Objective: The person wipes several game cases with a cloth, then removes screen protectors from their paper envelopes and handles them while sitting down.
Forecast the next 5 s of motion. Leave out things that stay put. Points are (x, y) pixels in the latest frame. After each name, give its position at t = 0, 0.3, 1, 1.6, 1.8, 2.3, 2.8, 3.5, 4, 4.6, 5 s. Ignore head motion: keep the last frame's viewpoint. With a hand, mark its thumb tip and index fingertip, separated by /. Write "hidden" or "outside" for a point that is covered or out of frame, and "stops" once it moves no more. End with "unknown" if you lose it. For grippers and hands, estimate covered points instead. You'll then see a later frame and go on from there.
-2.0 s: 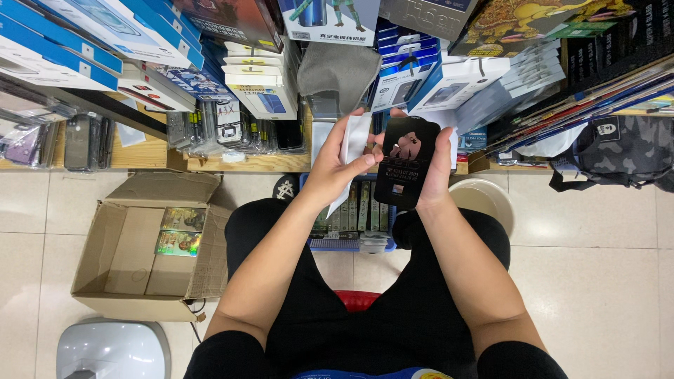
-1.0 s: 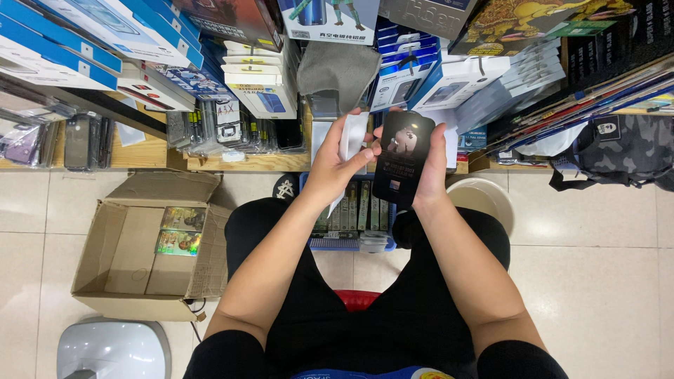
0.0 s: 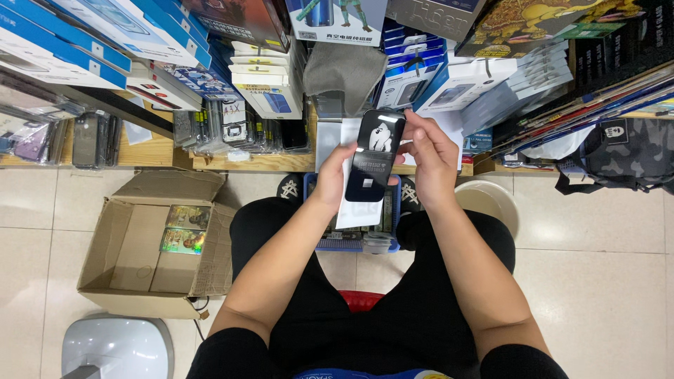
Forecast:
black screen protector with gorilla print: (375, 156) (377, 161) (377, 166) (387, 174) (398, 172) (417, 172) (414, 173) (449, 143) (434, 141) (430, 145) (428, 147)
white paper envelope: (355, 189) (358, 196) (358, 196) (365, 211) (368, 210) (360, 174) (360, 180) (365, 198) (365, 203) (372, 207) (374, 209)
left hand: (361, 149)/(382, 139) (358, 147)/(394, 151) (362, 154)/(395, 152) (374, 158)/(397, 156) (382, 161)/(406, 165) (375, 154)/(374, 161) (374, 150)/(376, 158) (390, 182)/(386, 183) (389, 191)/(381, 195) (395, 194)/(375, 198) (397, 196)/(393, 199)
right hand: (417, 136)/(409, 118) (411, 148)/(414, 125) (405, 160)/(409, 130) (427, 146)/(394, 117) (447, 137)/(404, 119) (435, 139)/(398, 123) (431, 135)/(398, 124) (515, 108)/(464, 87) (492, 97)/(443, 89) (482, 95)/(429, 93) (474, 96)/(424, 96)

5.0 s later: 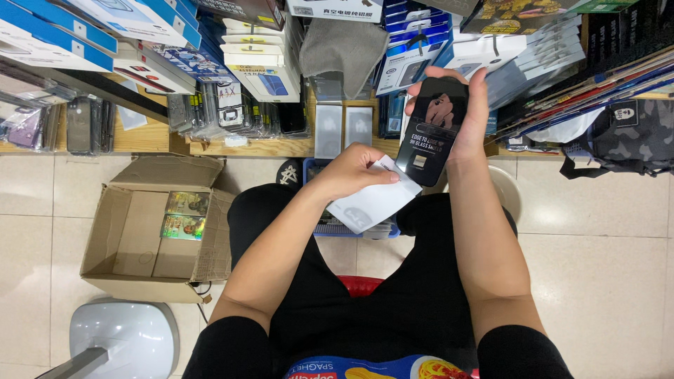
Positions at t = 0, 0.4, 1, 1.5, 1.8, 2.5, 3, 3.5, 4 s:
black screen protector with gorilla print: (432, 132) (414, 130) (419, 119) hidden hidden hidden hidden hidden hidden
white paper envelope: (375, 196) (388, 201) (387, 181) (367, 148) (371, 147) (372, 148) (368, 142) (374, 112) (375, 113)
left hand: (399, 183)/(395, 186) (401, 174)/(404, 169) (378, 146)/(380, 144) (355, 119)/(354, 118) (379, 142)/(372, 134) (377, 139)/(372, 132) (367, 134)/(362, 124) (357, 120)/(340, 101) (370, 123)/(336, 112)
right hand: (482, 77)/(428, 76) (469, 87)/(418, 80) (475, 87)/(421, 77) (380, 142)/(386, 110) (388, 138)/(390, 117) (380, 137)/(387, 128) (380, 135)/(389, 107) (389, 117)/(405, 111) (377, 123)/(414, 111)

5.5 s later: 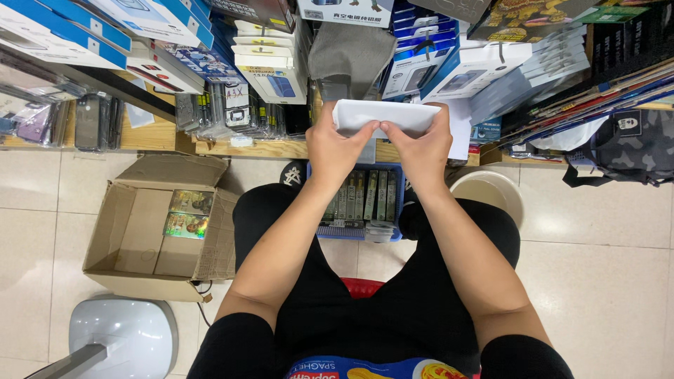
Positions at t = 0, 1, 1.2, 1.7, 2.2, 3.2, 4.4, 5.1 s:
white paper envelope: (385, 118) (365, 132) (363, 151) (344, 131) (329, 135) stops
white paper envelope: (360, 147) (360, 147) (360, 147) (360, 147) (360, 147) (322, 101) hidden hidden
left hand: (377, 127)/(345, 109) (344, 122)/(345, 115) (346, 132)/(350, 131) (353, 154)/(365, 145) (374, 189)/(374, 200) (371, 191)/(371, 202) (316, 342)/(355, 322) (331, 331)/(373, 322)
right hand: (384, 128)/(420, 113) (441, 107)/(398, 146) (370, 147)/(361, 141) (360, 161)/(363, 155) (338, 136)/(340, 131) (361, 141)/(366, 143) (344, 340)/(344, 339) (348, 358)/(348, 350)

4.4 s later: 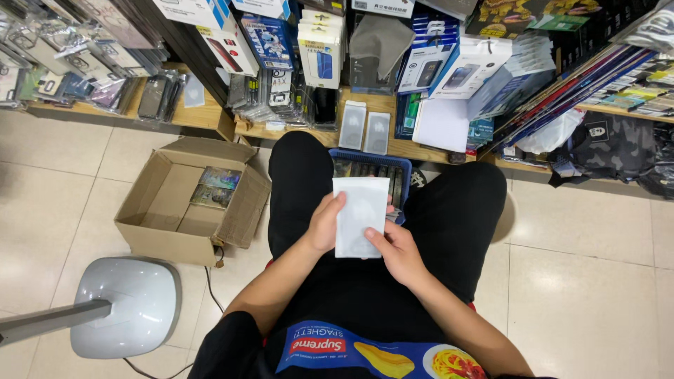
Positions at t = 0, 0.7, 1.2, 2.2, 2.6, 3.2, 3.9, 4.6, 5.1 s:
white paper envelope: hidden (350, 195) (346, 164) (387, 227) (364, 204) (352, 177) (333, 163) (345, 175) (337, 172)
black screen protector with gorilla print: hidden hidden (375, 181) (430, 182) (396, 219) (374, 234) (361, 205) (372, 232) (364, 215)
left hand: (354, 197)/(384, 193) (366, 194)/(396, 200) (354, 211)/(378, 215) (381, 253)/(420, 253) (369, 211)/(414, 229) (360, 204)/(399, 215) (339, 177)/(383, 185) (362, 202)/(394, 210) (350, 188)/(382, 198)
right hand: (367, 232)/(365, 238) (368, 248)/(368, 246) (415, 229)/(401, 213) (486, 164)/(456, 133) (443, 186)/(409, 160) (404, 230)/(402, 186) (357, 297)/(340, 257) (396, 231)/(391, 186) (361, 278)/(343, 242)

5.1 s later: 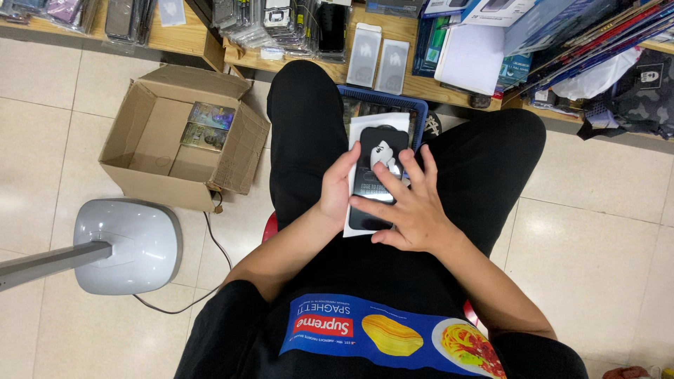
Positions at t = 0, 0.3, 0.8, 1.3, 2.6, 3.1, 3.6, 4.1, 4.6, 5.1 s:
white paper envelope: (374, 175) (378, 191) (381, 190) (375, 181) (352, 150) (354, 153) (369, 180) (377, 196) (383, 184) (386, 196)
black screen protector with gorilla print: (377, 179) (384, 195) (381, 196) (377, 187) (359, 154) (361, 158) (380, 186) (389, 203) (379, 194) (385, 204)
left hand: (361, 146)/(399, 158) (370, 160)/(399, 173) (368, 167)/(401, 166) (358, 147)/(395, 155) (329, 120)/(370, 115) (329, 121)/(372, 118) (373, 155)/(392, 137) (395, 184)/(410, 159) (362, 151)/(395, 163) (384, 174)/(407, 168)
right hand: (371, 250)/(351, 210) (386, 217)/(370, 168) (390, 204)/(389, 151) (401, 209)/(410, 147) (370, 261)/(353, 217) (386, 270)/(371, 223) (386, 255)/(365, 210) (422, 225)/(406, 164) (377, 244)/(357, 204) (406, 209)/(399, 154)

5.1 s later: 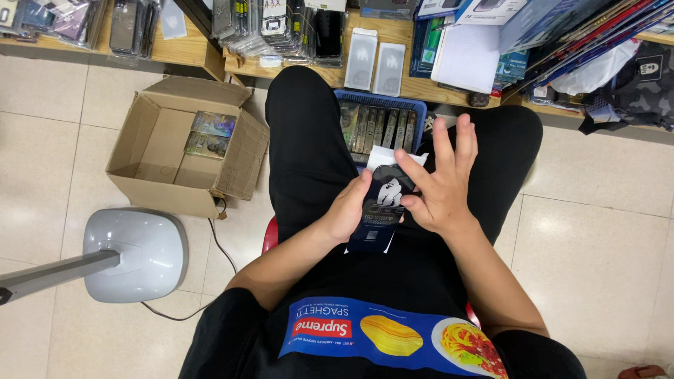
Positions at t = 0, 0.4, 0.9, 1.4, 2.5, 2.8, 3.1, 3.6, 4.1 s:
white paper envelope: (382, 198) (378, 192) (369, 173) (351, 172) (362, 182) (362, 184) (361, 184) (359, 183) (363, 172)
black screen protector with gorilla print: (381, 206) (380, 201) (385, 182) (427, 175) (422, 165) (424, 168) (425, 171) (424, 174) (423, 167)
left hand: (379, 177)/(402, 169) (372, 178)/(384, 155) (375, 166)/(373, 138) (336, 148)/(357, 142) (356, 160)/(375, 158) (357, 160)/(379, 158) (359, 159)/(376, 157) (360, 153)/(371, 160) (360, 156)/(369, 164)
right hand: (401, 211)/(392, 157) (401, 204)/(397, 152) (378, 206)/(410, 145) (464, 173)/(424, 153) (456, 162)/(422, 144) (456, 167)/(421, 147) (461, 170)/(407, 150) (457, 176)/(416, 155) (451, 168)/(424, 144)

